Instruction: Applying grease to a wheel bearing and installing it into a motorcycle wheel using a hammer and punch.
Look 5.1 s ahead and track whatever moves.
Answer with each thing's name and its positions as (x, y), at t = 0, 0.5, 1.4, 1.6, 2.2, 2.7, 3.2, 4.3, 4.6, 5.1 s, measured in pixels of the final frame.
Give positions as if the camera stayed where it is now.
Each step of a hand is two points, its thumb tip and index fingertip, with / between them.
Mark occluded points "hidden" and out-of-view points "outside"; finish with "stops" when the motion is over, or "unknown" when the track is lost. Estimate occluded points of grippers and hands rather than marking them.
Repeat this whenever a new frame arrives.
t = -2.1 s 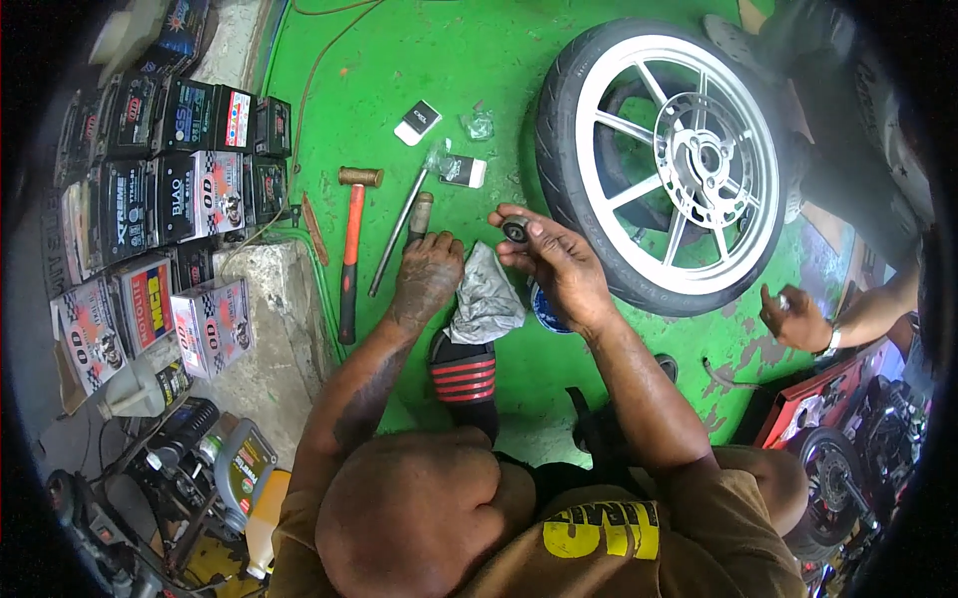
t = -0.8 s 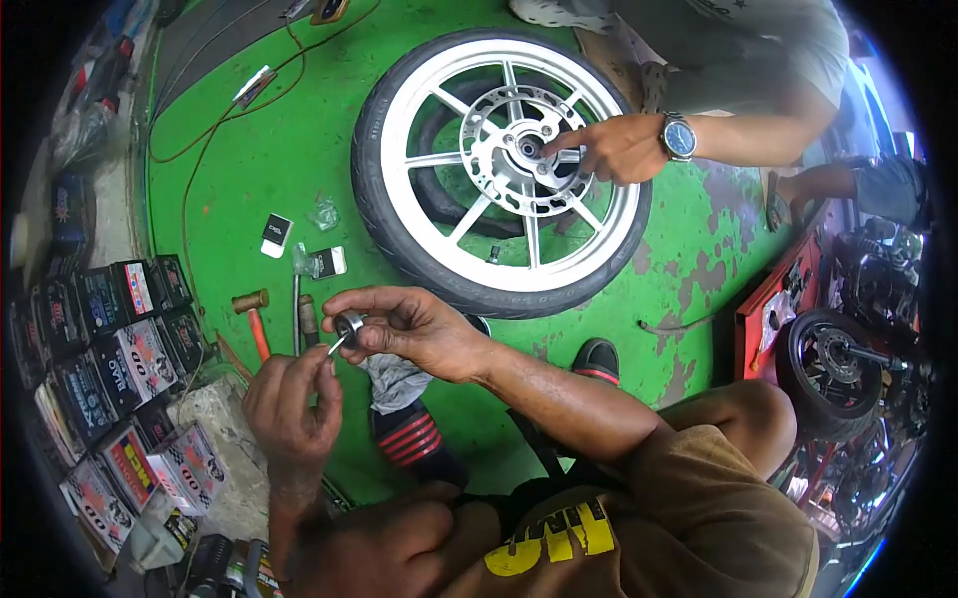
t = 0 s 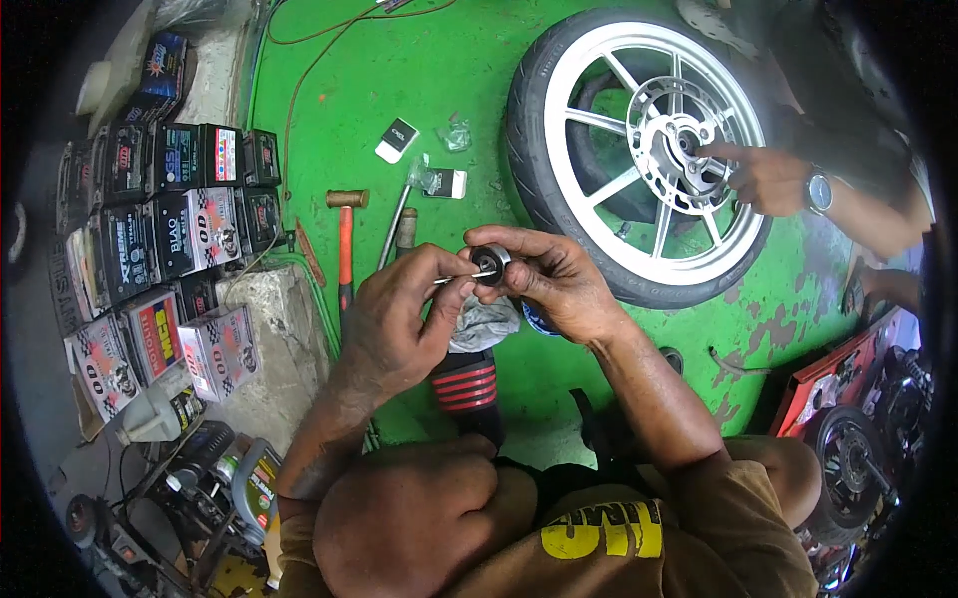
steel wheel bearing: (489, 263) (482, 260) (481, 258) (483, 258) (480, 271) (475, 280) (477, 277) (523, 260) (535, 304) (548, 359)
thin metal pick: (461, 277) (462, 272) (470, 271) (474, 271) (458, 275) hidden hidden (432, 279) stops
dirty white rag: (484, 323) (484, 323) (484, 323) (484, 323) (484, 323) (484, 323) (484, 323) (463, 311) (465, 329) (378, 343)
black bearing seal ring: (486, 265) (482, 259) (480, 257) (482, 256) (478, 269) (476, 279) (525, 205) (448, 236) stops
left hand: (467, 288)/(462, 274) (456, 276)/(450, 269) (457, 285)/(452, 270) (453, 289)/(455, 271) (461, 280)/(455, 274) (458, 287)/(454, 283) (454, 279)/(450, 271) (466, 323)/(460, 309) (456, 322)/(451, 314) (377, 334)/(374, 327)
right hand: (503, 277)/(473, 237) (508, 258)/(470, 235) (500, 268)/(473, 228) (498, 274)/(472, 231) (496, 269)/(460, 254) (489, 278)/(461, 263) (480, 270)/(457, 257) (508, 280)/(502, 259) (452, 366)/(447, 352) (526, 395)/(507, 366)

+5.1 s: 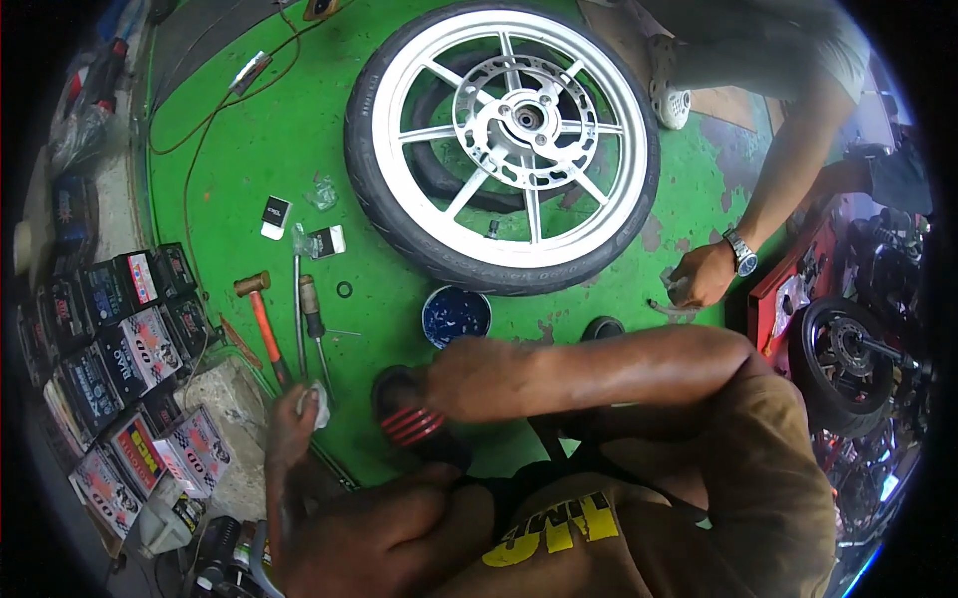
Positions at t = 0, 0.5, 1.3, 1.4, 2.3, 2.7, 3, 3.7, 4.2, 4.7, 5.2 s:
steel wheel bearing: (469, 372) (499, 405) (497, 427) (492, 427) (341, 292) (335, 294) (325, 303) (322, 310) (332, 307) (334, 313) (336, 316)
dirty white rag: (316, 404) (372, 349) (355, 353) stops
left hand: (315, 395)/(313, 389) (398, 380)/(372, 330) (478, 354)/(429, 306) (479, 352)/(428, 304) (318, 375)/(305, 327) (321, 358)/(304, 306) (324, 359)/(305, 301) (316, 363)/(304, 307) (318, 359)/(309, 301) (303, 350)/(285, 285) (303, 358)/(326, 306)
right hand: (453, 414)/(428, 392) (505, 421)/(489, 413) (498, 425)/(481, 426) (496, 422)/(477, 426) (350, 286)/(332, 266) (351, 293)/(335, 268) (351, 305)/(337, 279) (336, 322)/(328, 289) (344, 325)/(337, 285) (353, 324)/(341, 292) (352, 314)/(339, 294)

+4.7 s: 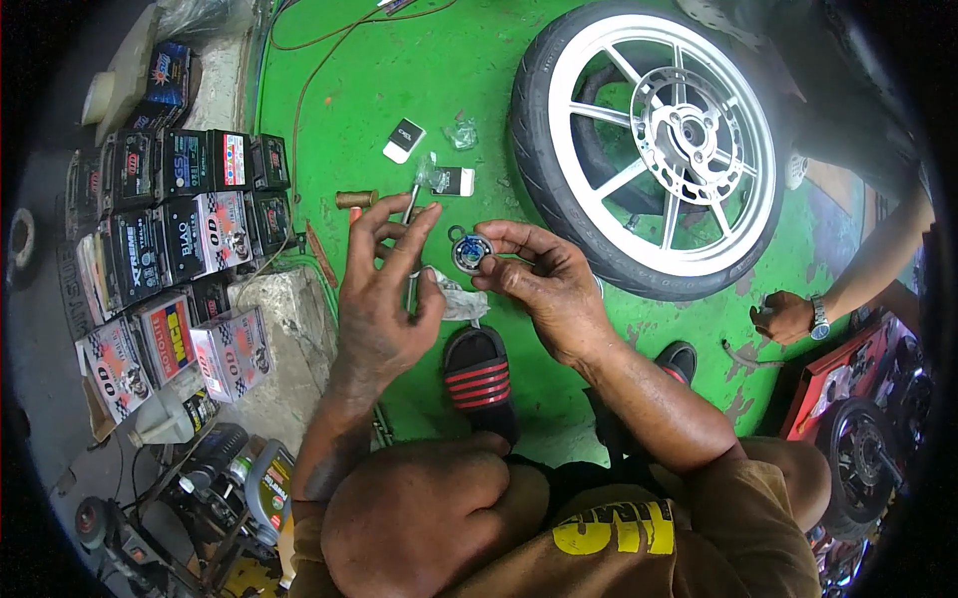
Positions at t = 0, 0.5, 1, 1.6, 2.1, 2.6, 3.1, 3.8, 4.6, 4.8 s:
steel wheel bearing: (472, 253) (474, 256) (473, 250) (482, 243) (478, 251) (476, 248) (476, 252) (485, 241) (474, 216) (490, 205)
left hand: (422, 281)/(436, 206) (416, 288)/(475, 241) (430, 304)/(464, 237) (413, 308)/(455, 252) (418, 298)/(456, 240) (442, 308)/(468, 237) (424, 299)/(449, 233) (439, 306)/(468, 236) (462, 291)/(454, 245) (510, 318)/(521, 274)
right hand: (491, 269)/(483, 233) (498, 258)/(481, 234) (498, 255)/(481, 229) (508, 251)/(491, 223) (504, 259)/(487, 229) (499, 261)/(479, 224) (496, 267)/(478, 226) (508, 255)/(488, 216) (515, 218)/(474, 179) (525, 214)/(491, 164)

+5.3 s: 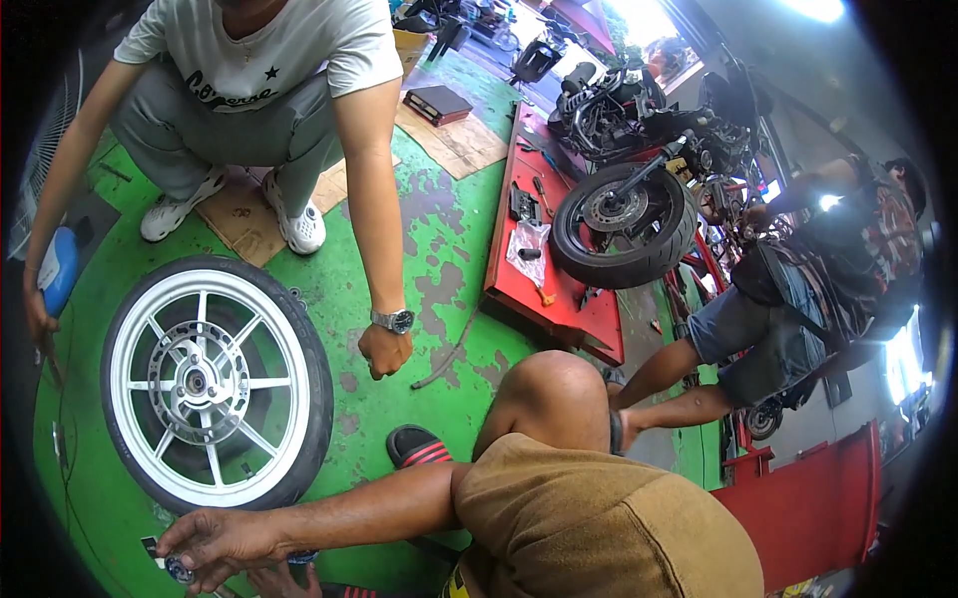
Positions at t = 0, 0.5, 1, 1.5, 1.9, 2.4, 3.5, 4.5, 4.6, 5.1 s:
steel wheel bearing: (178, 568) (181, 542) (184, 524) (180, 524) (190, 536) (207, 583) stops
left hand: (310, 569)/(273, 542) (318, 556)/(283, 533) (323, 553)/(285, 536) (323, 548)/(294, 541) outside/(244, 584) outside/(196, 597) outside/(185, 584) outside outside outside
right hand: (184, 562)/(161, 548) (195, 544)/(165, 524) (191, 519)/(174, 505) (186, 515)/(171, 505) (195, 527)/(180, 516) (212, 578)/(192, 563) (220, 591)/(194, 575) (209, 581)/(190, 566) stops

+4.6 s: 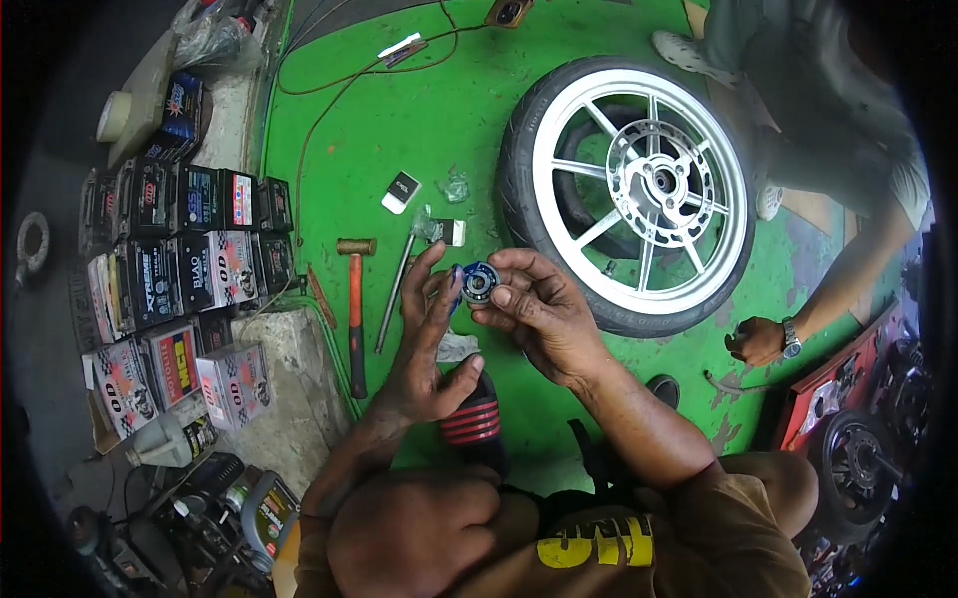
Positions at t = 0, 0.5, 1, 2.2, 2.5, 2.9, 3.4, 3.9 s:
left hand: (476, 355)/(462, 270) (452, 337)/(428, 258) (436, 325)/(462, 283) (433, 359)/(478, 311) (453, 359)/(464, 284) (453, 339)/(464, 287) (438, 362)/(451, 302) (456, 363)/(470, 298)

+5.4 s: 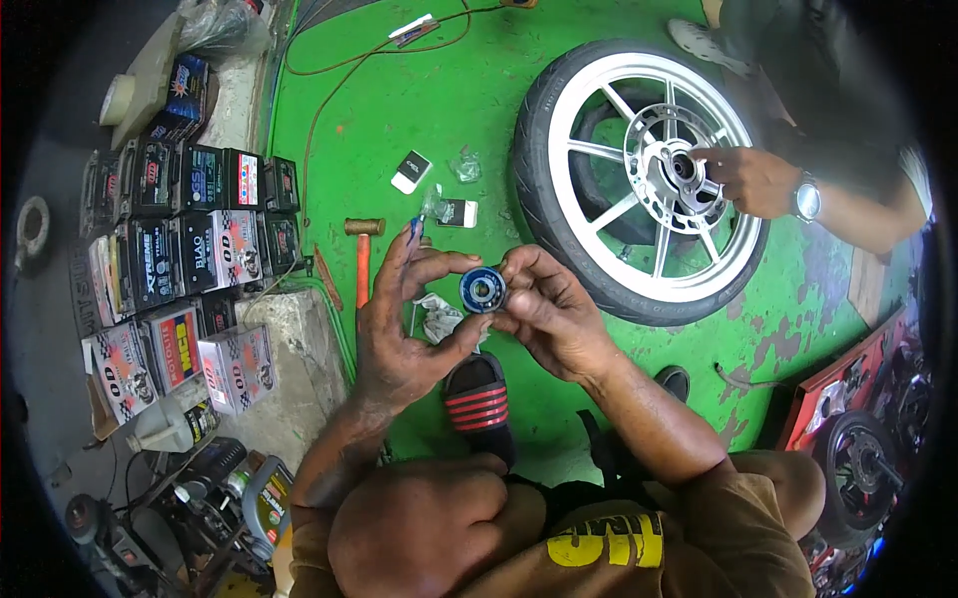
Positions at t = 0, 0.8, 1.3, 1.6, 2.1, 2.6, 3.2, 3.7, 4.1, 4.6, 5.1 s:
steel wheel bearing: (482, 290) (486, 316) (483, 294) (492, 272) (500, 266) (501, 261) (491, 273) (483, 275) (497, 272) (498, 267) (494, 263)
left hand: (486, 316)/(415, 220) (477, 336)/(421, 242) (458, 317)/(426, 263) (452, 325)/(460, 290) (450, 308)/(484, 267) (459, 339)/(465, 278) (447, 330)/(463, 278) (458, 330)/(462, 272) (437, 307)/(449, 251) (440, 320)/(486, 263) (461, 316)/(481, 248)
right hand: (515, 295)/(509, 269) (516, 314)/(468, 287) (510, 310)/(477, 268) (515, 287)/(497, 244) (521, 281)/(504, 239) (524, 277)/(511, 234) (507, 309)/(503, 245) (493, 303)/(496, 256) (511, 298)/(502, 246) (517, 286)/(505, 241) (513, 280)/(503, 239)

